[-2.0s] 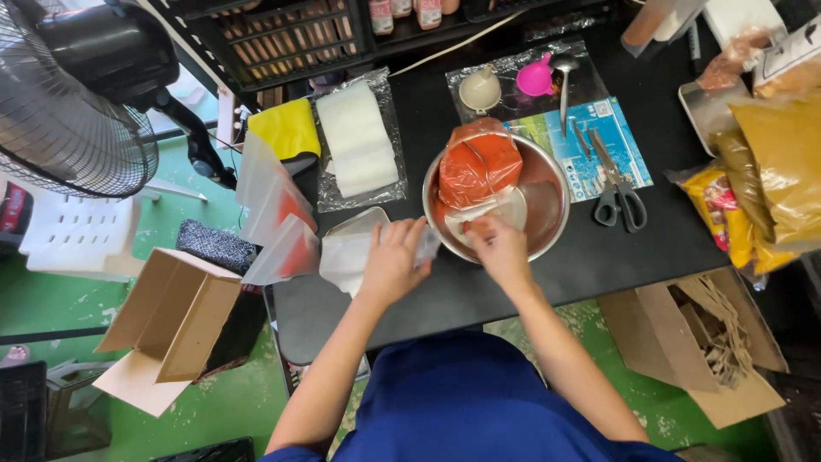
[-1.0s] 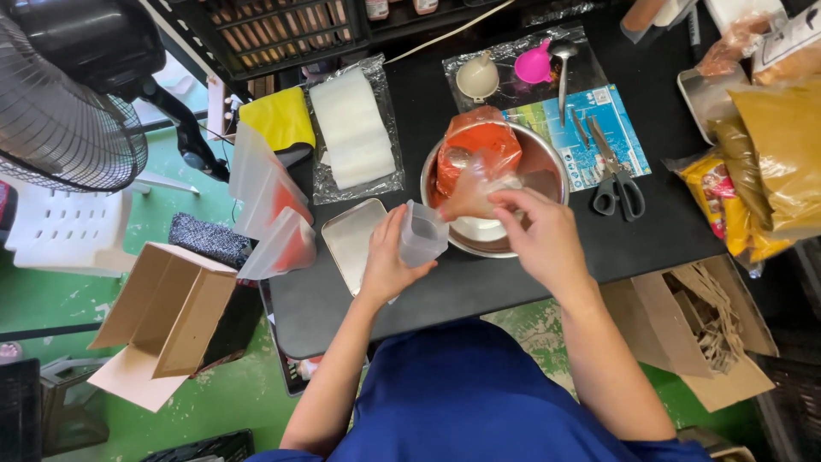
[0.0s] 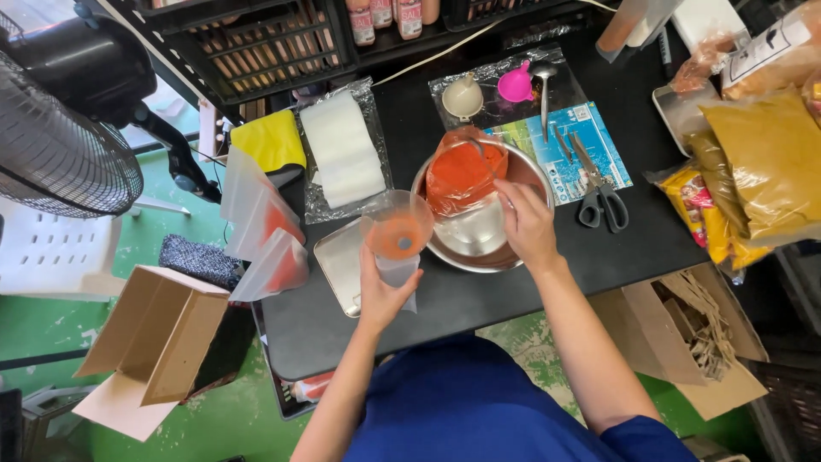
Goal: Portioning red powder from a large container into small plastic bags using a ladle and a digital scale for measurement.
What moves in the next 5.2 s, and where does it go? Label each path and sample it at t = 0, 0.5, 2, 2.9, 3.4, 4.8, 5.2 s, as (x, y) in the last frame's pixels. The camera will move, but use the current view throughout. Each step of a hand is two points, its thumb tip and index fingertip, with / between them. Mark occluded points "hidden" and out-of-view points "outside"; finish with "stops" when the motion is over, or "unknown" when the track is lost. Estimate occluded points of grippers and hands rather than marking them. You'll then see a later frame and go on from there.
small translucent plastic pouch: (398, 272) (398, 263) (407, 223) (395, 226) (407, 219) (398, 231) (396, 226)
clear plastic funnel: (398, 226) (402, 219) (416, 179) (404, 183) (422, 179) (401, 189) (405, 185)
long metal spoon: (493, 172) (491, 182) (457, 210) (499, 180) (524, 160) (481, 177) (507, 173)
left hand: (423, 270)/(375, 223) (418, 267)/(370, 222) (430, 214)/(374, 182) (415, 229)/(371, 189) (422, 231)/(387, 183) (419, 228)/(367, 194) (413, 230)/(370, 188)
right hand: (498, 194)/(490, 183) (516, 187)/(505, 182) (471, 231)/(460, 222) (530, 182)/(517, 179) (570, 163)/(555, 160) (493, 180)/(489, 178) (546, 175)/(532, 173)

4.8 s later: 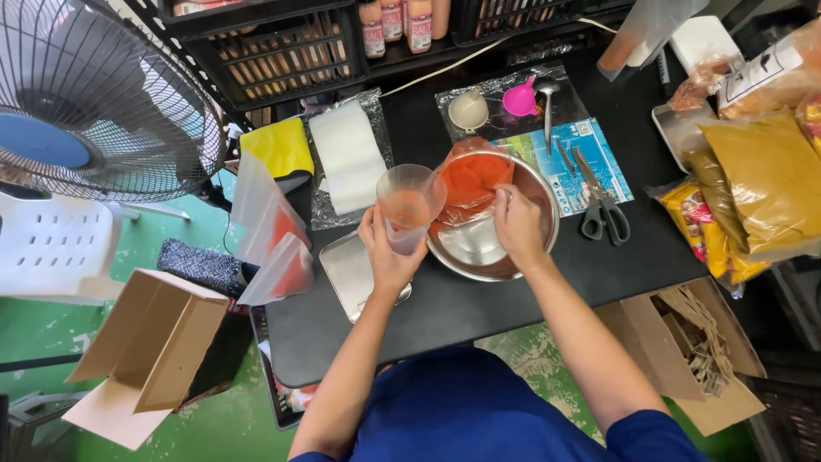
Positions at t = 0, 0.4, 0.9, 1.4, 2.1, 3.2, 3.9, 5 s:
small translucent plastic pouch: (405, 239) (403, 234) (424, 225) (414, 236) (364, 251) (363, 273) stops
clear plastic funnel: (409, 198) (413, 193) (438, 187) (422, 192) (356, 213) (332, 231) (335, 227) (341, 237)
long metal spoon: (488, 187) (513, 185) (524, 166) (472, 218) (497, 182) (517, 185) (523, 178) (395, 229)
left hand: (426, 236)/(377, 202) (420, 238)/(379, 196) (438, 237)/(407, 187) (435, 232)/(387, 190) (384, 243)/(329, 218) (362, 258)/(279, 222) (365, 257)/(283, 217) (367, 266)/(285, 216)
right hand: (500, 191)/(495, 189) (551, 187)/(537, 185) (574, 165)/(557, 163) (488, 233)/(475, 228) (507, 185)/(502, 181) (557, 194)/(547, 188) (573, 189)/(564, 184) (446, 221)/(430, 226)

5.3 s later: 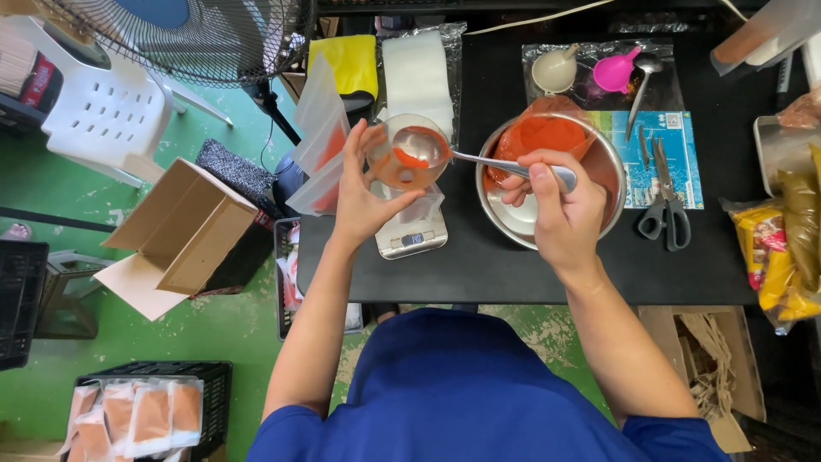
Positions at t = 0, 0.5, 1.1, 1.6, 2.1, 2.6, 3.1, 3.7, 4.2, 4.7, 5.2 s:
long metal spoon: (475, 159) (479, 157) (467, 182) (591, 103) (558, 150) (583, 157) (599, 159) (612, 149) (483, 165) (582, 120) (560, 157)
left hand: (424, 193)/(358, 117) (429, 189)/(363, 111) (430, 192)/(366, 113) (430, 192)/(375, 119) (430, 195)/(366, 118) (429, 190)/(361, 114) (423, 185)/(351, 109) (422, 187)/(364, 117) stops
right hand: (537, 164)/(518, 165) (543, 164)/(524, 165) (492, 199)/(483, 195) (649, 149)/(627, 137) (580, 150)/(571, 151) (622, 169)/(612, 164) (650, 179)/(639, 172) (671, 164)/(655, 164) (543, 182)/(525, 180) (642, 152)/(618, 147) (579, 158)/(570, 158)

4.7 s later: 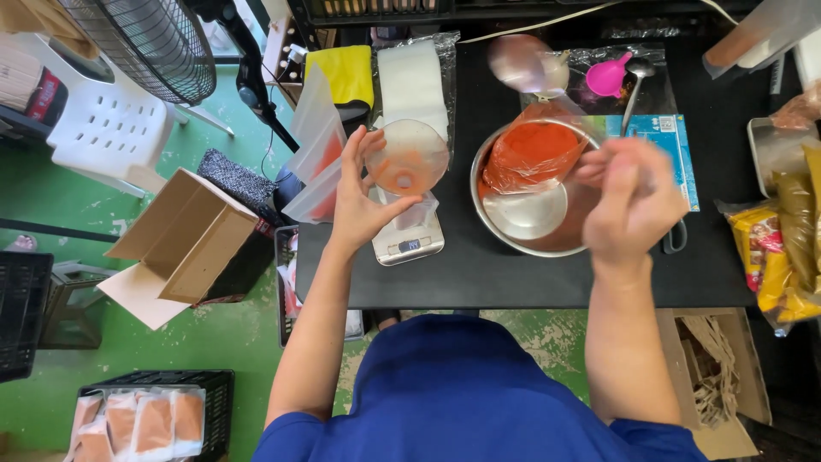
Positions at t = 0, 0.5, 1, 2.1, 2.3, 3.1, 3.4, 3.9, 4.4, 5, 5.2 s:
long metal spoon: (570, 122) (554, 159) (582, 162) (590, 163) (589, 166) (487, 158) (477, 155) (482, 157) (483, 158) (484, 160) (499, 149)
right hand: (629, 152)/(606, 147) (573, 160)/(564, 160) (631, 176)/(622, 169) (641, 177)/(631, 172) (640, 177)/(630, 172) (558, 151)/(540, 151) (541, 149)/(523, 149) (552, 150)/(533, 150) (554, 155)/(535, 152) (551, 155)/(532, 154) (582, 150)/(563, 148)

